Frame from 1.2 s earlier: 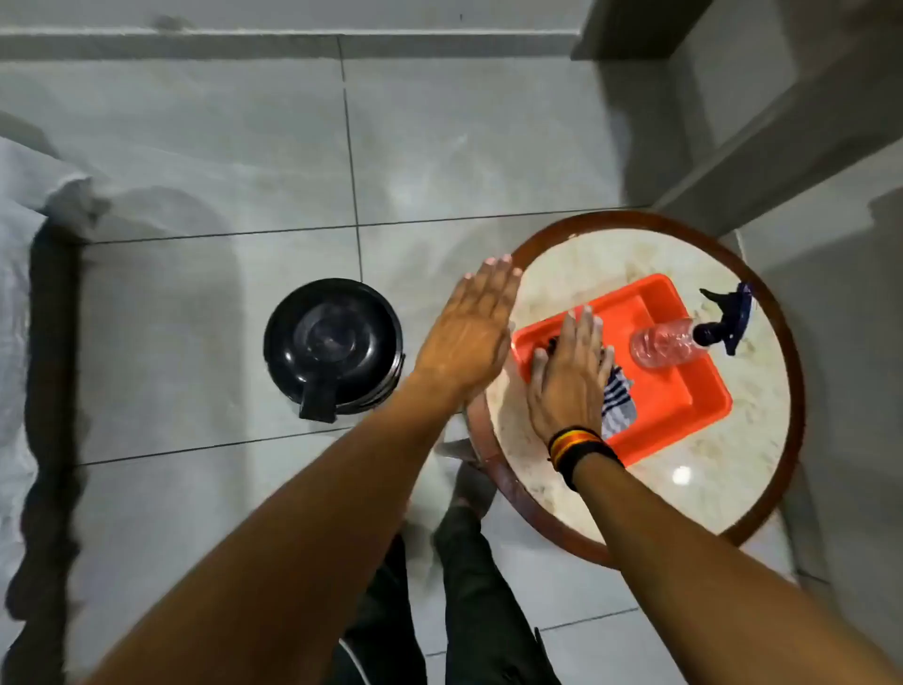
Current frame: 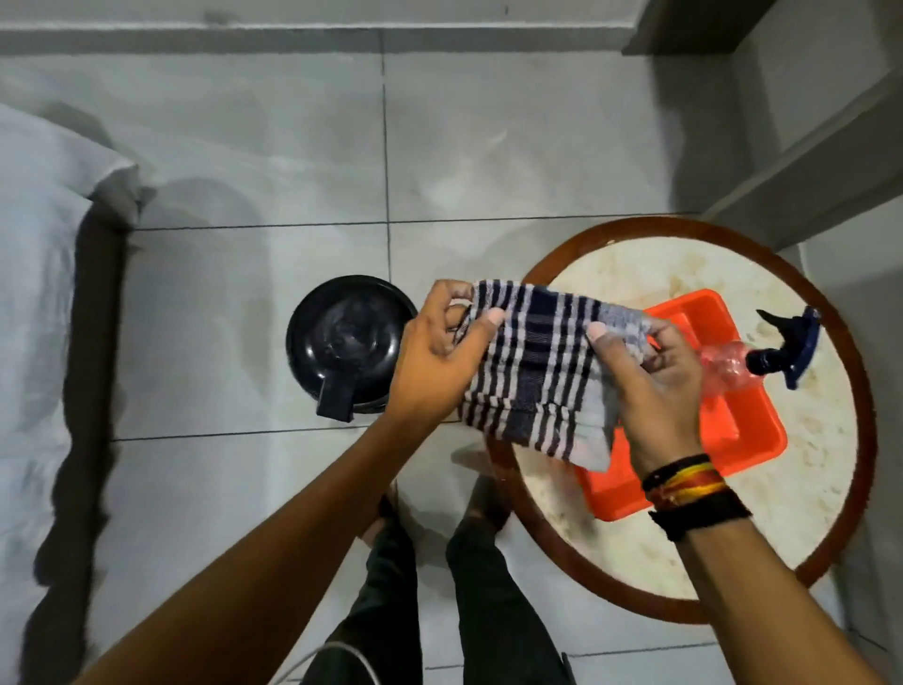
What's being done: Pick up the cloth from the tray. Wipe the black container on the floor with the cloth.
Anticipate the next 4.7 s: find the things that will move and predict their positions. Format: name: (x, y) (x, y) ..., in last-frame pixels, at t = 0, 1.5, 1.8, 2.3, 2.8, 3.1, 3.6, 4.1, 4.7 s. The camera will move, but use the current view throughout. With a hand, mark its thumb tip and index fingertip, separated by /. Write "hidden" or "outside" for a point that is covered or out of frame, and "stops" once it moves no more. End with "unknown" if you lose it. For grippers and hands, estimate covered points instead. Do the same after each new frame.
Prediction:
striped cloth: (543, 370) (371, 331) (349, 330) (343, 321) (345, 307) (323, 321) (377, 362) (382, 368) (362, 330)
round black lidded container: (351, 346) (343, 338) (347, 336) (349, 335) (349, 337) (349, 337) (349, 336) (352, 339) (335, 358)
left hand: (495, 308)/(486, 296) (376, 397)/(301, 354) (375, 394)/(299, 353) (374, 395)/(298, 352) (374, 398)/(298, 353) (375, 397)/(301, 354) (368, 377)/(301, 351) (352, 311)/(344, 269) (310, 342)/(270, 322)
right hand: (599, 336)/(611, 323) (354, 323)/(384, 295) (325, 345)/(324, 311) (317, 334)/(317, 301) (314, 305)/(321, 281) (300, 337)/(288, 324) (362, 362)/(396, 341) (370, 367)/(395, 338) (347, 332)/(342, 303)

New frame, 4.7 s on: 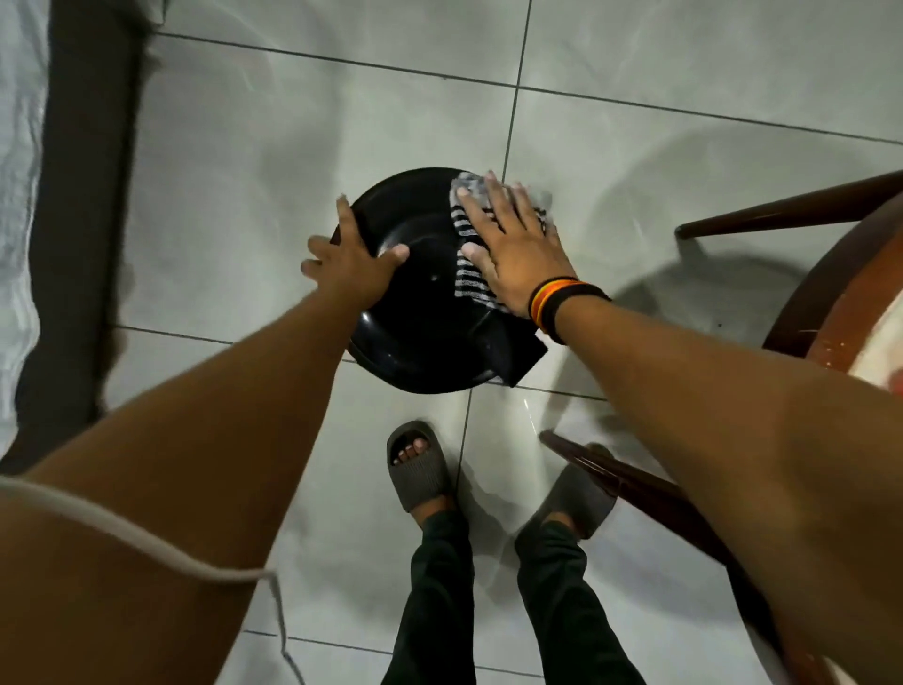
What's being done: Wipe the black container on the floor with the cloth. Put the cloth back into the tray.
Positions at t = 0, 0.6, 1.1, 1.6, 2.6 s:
striped cloth: (499, 243) (461, 347) (527, 328) (568, 310) outside
round black lidded container: (435, 280) (437, 285) (440, 275) (439, 278) outside
left hand: (403, 248)/(342, 202) (391, 250)/(348, 223) (395, 242)/(344, 222) (400, 241)/(343, 213) unknown
right hand: (471, 242)/(470, 189) (436, 405)/(419, 332) (522, 353)/(519, 296) (561, 338)/(586, 283) outside

